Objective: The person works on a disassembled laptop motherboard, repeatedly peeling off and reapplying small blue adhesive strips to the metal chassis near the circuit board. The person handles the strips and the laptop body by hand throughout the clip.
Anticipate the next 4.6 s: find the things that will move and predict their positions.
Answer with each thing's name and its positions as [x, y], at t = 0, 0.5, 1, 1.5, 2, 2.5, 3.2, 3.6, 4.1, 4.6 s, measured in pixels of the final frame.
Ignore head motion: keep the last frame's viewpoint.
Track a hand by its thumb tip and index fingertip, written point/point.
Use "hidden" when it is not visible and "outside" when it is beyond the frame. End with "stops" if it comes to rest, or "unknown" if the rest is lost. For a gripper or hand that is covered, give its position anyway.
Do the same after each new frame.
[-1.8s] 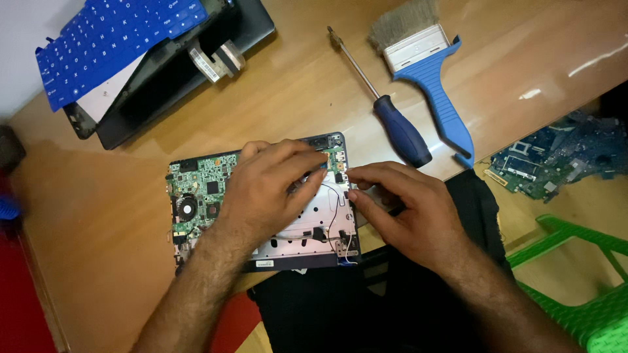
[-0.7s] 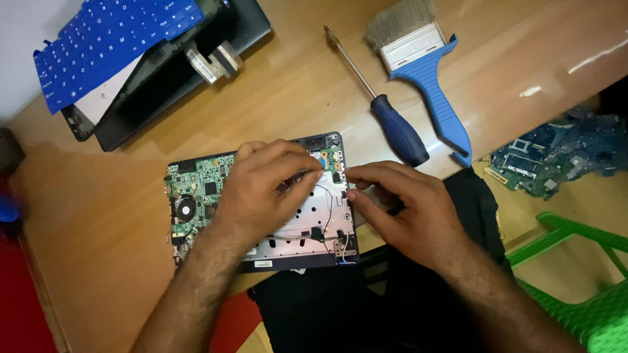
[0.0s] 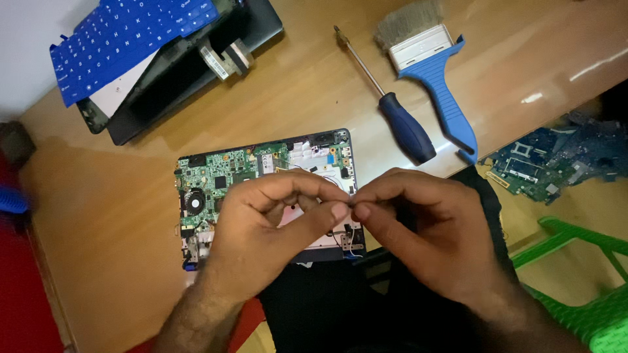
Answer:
small dark adhesive strip: [351, 207] [362, 215] [357, 256] [345, 285] [342, 296] [348, 282] [343, 277] [345, 265] [335, 242] [349, 255]
left hand: [344, 210]/[347, 199] [348, 221]/[349, 207] [348, 255]/[350, 247] [328, 303]/[334, 293] [337, 305]/[330, 301] [343, 285]/[338, 275] [343, 284]/[341, 264] [346, 276]/[341, 251] [333, 253]/[330, 236] [354, 268]/[351, 251]
right hand: [357, 211]/[352, 207] [376, 215]/[372, 218] [364, 263]/[362, 254] [354, 287]/[358, 281] [341, 290]/[345, 293] [353, 293]/[360, 283] [353, 303]/[349, 282] [358, 289]/[353, 272] [375, 246]/[376, 231] [356, 259]/[357, 263]

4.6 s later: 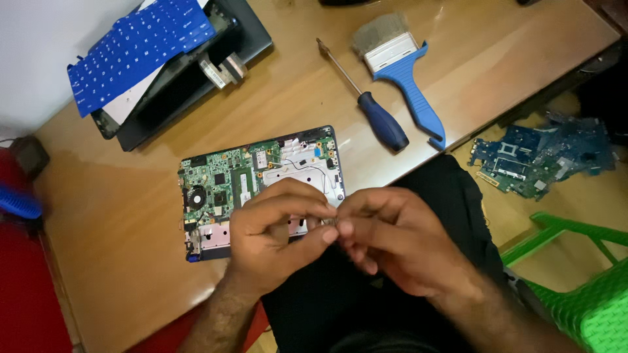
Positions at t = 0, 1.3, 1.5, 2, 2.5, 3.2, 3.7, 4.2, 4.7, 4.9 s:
small dark adhesive strip: [332, 222] [308, 147] [313, 146] hidden hidden hidden hidden hidden hidden hidden
left hand: [335, 229]/[331, 214] [308, 158]/[304, 139] [314, 154]/[312, 140] [316, 163]/[315, 150] [316, 163]/[317, 152] [317, 164]/[317, 152] [319, 164]/[317, 150] [310, 164]/[318, 151] [314, 162]/[318, 151] [314, 160]/[317, 150]
right hand: [339, 226]/[341, 232] [348, 184]/[347, 166] [324, 203]/[326, 186] [316, 215]/[315, 199] [318, 216]/[316, 200] [323, 212]/[321, 195] [324, 209]/[329, 187] [323, 212]/[324, 189] [322, 215]/[323, 193] [321, 214]/[322, 194]

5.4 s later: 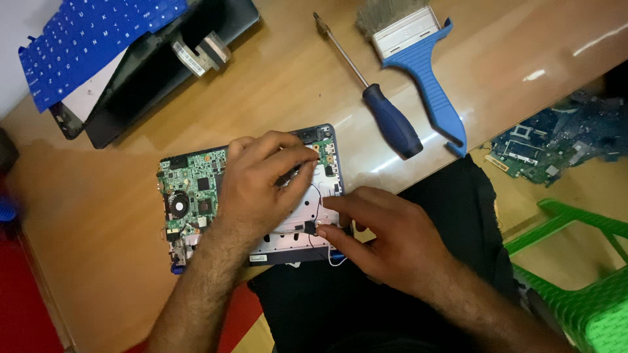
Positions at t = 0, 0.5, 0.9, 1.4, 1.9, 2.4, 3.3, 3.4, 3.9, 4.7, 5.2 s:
right hand: [322, 233]/[321, 207] [323, 231]/[323, 208] [325, 230]/[324, 209] [325, 231]/[324, 208] [324, 232]/[325, 203] [332, 226]/[330, 197] [321, 164]/[317, 155] [320, 166]/[313, 156] [322, 168]/[321, 157] [321, 172]/[318, 155] [324, 173]/[319, 163]

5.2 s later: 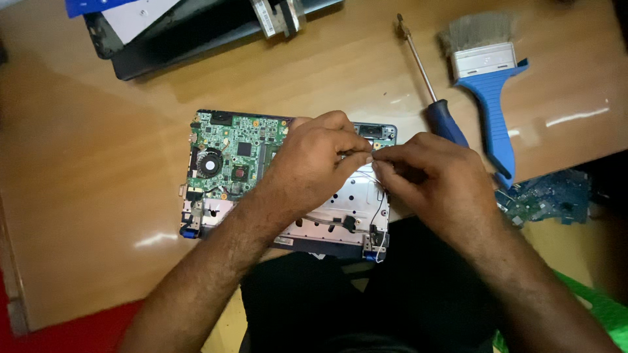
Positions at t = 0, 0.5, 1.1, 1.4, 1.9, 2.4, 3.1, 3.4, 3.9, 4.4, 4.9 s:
left hand: [368, 158]/[372, 154] [369, 159]/[371, 149] [371, 158]/[376, 152] [373, 161]/[378, 152] [368, 158]/[374, 154] [375, 157]/[378, 157] [376, 157]/[376, 156] [381, 159]/[377, 157] [378, 161]/[376, 159] [374, 153]/[374, 157] [373, 151]/[372, 159]
right hand: [378, 170]/[375, 159] [379, 173]/[383, 159] [378, 171]/[379, 158] [381, 175]/[379, 155] [379, 177]/[377, 156] [378, 177]/[376, 155] [377, 175]/[385, 165] stops

